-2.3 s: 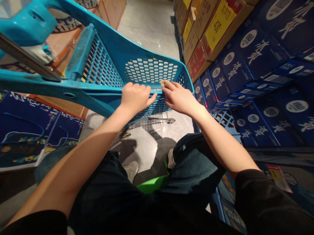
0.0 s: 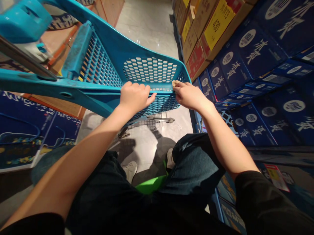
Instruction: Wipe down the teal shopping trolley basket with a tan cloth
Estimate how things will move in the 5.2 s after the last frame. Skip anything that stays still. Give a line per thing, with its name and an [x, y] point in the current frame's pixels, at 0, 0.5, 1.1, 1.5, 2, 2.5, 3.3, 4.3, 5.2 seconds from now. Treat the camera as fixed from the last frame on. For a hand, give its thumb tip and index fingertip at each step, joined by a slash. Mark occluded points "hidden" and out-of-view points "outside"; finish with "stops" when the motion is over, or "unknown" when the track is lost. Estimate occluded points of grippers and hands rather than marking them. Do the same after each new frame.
teal shopping trolley: [113, 68] [114, 68] [114, 68] [114, 68] [113, 68] [113, 68] [112, 68] [109, 68] [106, 68]
small tan cloth: [175, 84] [167, 83] [161, 83] [165, 84] [159, 84] [173, 84] [177, 84] [167, 95] [164, 91]
left hand: [153, 94]/[146, 94] [153, 95]/[147, 95] [152, 95]/[146, 95] [153, 95]/[146, 95] [152, 95]/[147, 94] [154, 95]/[146, 95] [154, 94]/[147, 94] [144, 100]/[132, 101] [159, 103]/[160, 96]
right hand: [178, 96]/[172, 92] [172, 96]/[164, 91] [167, 99]/[158, 90] [170, 96]/[163, 93] [165, 98]/[157, 91] [177, 98]/[169, 91] [181, 99]/[172, 90] [172, 108]/[164, 99] [170, 106]/[160, 96]

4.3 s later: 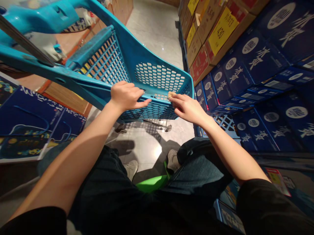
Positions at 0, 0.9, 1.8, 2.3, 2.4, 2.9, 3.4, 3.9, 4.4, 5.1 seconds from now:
small tan cloth: [171, 95] [169, 92] [166, 92] [165, 90] [162, 89] [172, 93] [167, 92] [161, 90] [175, 94] [173, 94]
left hand: [149, 99]/[138, 100] [163, 103]/[164, 96] [160, 103]/[163, 101] [158, 99]/[146, 98] [157, 99]/[146, 97] [159, 100]/[149, 97] [159, 99]/[149, 98] [158, 99]/[149, 99] [160, 99]/[151, 98] [161, 99]/[152, 99]
right hand: [175, 108]/[168, 100] [173, 106]/[164, 96] [168, 107]/[160, 98] [167, 103]/[160, 92] [165, 103]/[156, 93] [175, 106]/[167, 95] [173, 108]/[163, 97] [167, 105]/[156, 95] [179, 110]/[170, 99] [179, 108]/[169, 99]

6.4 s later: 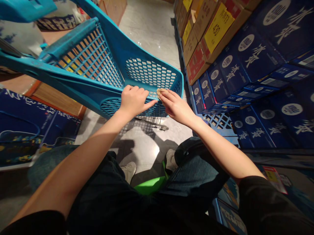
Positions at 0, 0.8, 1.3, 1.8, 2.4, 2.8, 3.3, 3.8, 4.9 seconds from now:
small tan cloth: [160, 91] [161, 93] [169, 95] [156, 92] [167, 95] [162, 93] [160, 92] [170, 96] [162, 93]
right hand: [168, 107]/[155, 97] [169, 107]/[157, 97] [174, 109]/[165, 102] [163, 106]/[151, 97] [173, 108]/[163, 101] [169, 109]/[158, 100] [168, 107]/[156, 98] [176, 108]/[166, 102] [171, 107]/[158, 98]

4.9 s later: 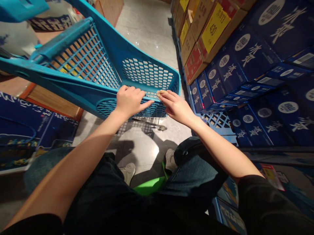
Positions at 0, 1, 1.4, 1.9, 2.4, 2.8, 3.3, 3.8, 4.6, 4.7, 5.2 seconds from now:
teal shopping trolley: [107, 69] [107, 69] [107, 70] [106, 70] [105, 70] [106, 71] [106, 70] [105, 70] [103, 71] stops
small tan cloth: [160, 93] [156, 92] [169, 96] [159, 94] [157, 94] [169, 97] [154, 94] [160, 96] [153, 95] [149, 94] [164, 98]
right hand: [169, 108]/[156, 99] [164, 106]/[149, 97] [174, 107]/[166, 103] [167, 107]/[155, 100] [166, 106]/[155, 98] [175, 107]/[167, 105] [164, 107]/[148, 98] [169, 106]/[158, 101] [161, 105]/[150, 100] [159, 105]/[147, 98] [170, 107]/[164, 104]

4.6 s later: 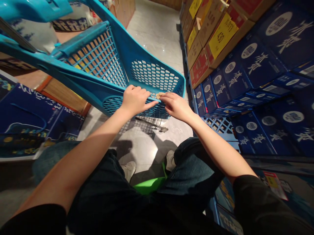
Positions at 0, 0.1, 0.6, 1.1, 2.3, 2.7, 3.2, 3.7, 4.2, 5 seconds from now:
small tan cloth: [159, 95] [156, 95] [170, 99] [161, 96] [161, 95] [168, 98] [161, 95] [167, 97] [164, 97] [170, 98]
right hand: [167, 106]/[156, 100] [165, 105]/[154, 98] [175, 108]/[169, 105] [167, 107]/[158, 100] [169, 105]/[159, 99] [174, 106]/[168, 105] [168, 106]/[158, 98] [173, 107]/[163, 101] [171, 108]/[162, 102] [175, 109]/[167, 104]

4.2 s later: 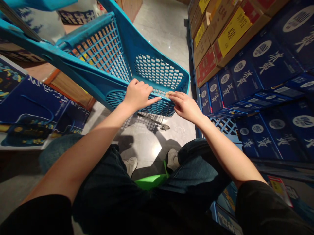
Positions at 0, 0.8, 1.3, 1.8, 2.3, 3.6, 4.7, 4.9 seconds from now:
small tan cloth: [169, 94] [175, 96] [166, 92] [166, 92] [173, 95] [169, 94] [166, 93] [163, 91]
right hand: [176, 106]/[166, 99] [180, 107]/[171, 102] [172, 104]/[163, 97] [173, 103]/[163, 96] [179, 106]/[170, 101] [174, 105]/[166, 99] [173, 103]/[162, 96] [170, 104]/[158, 95]

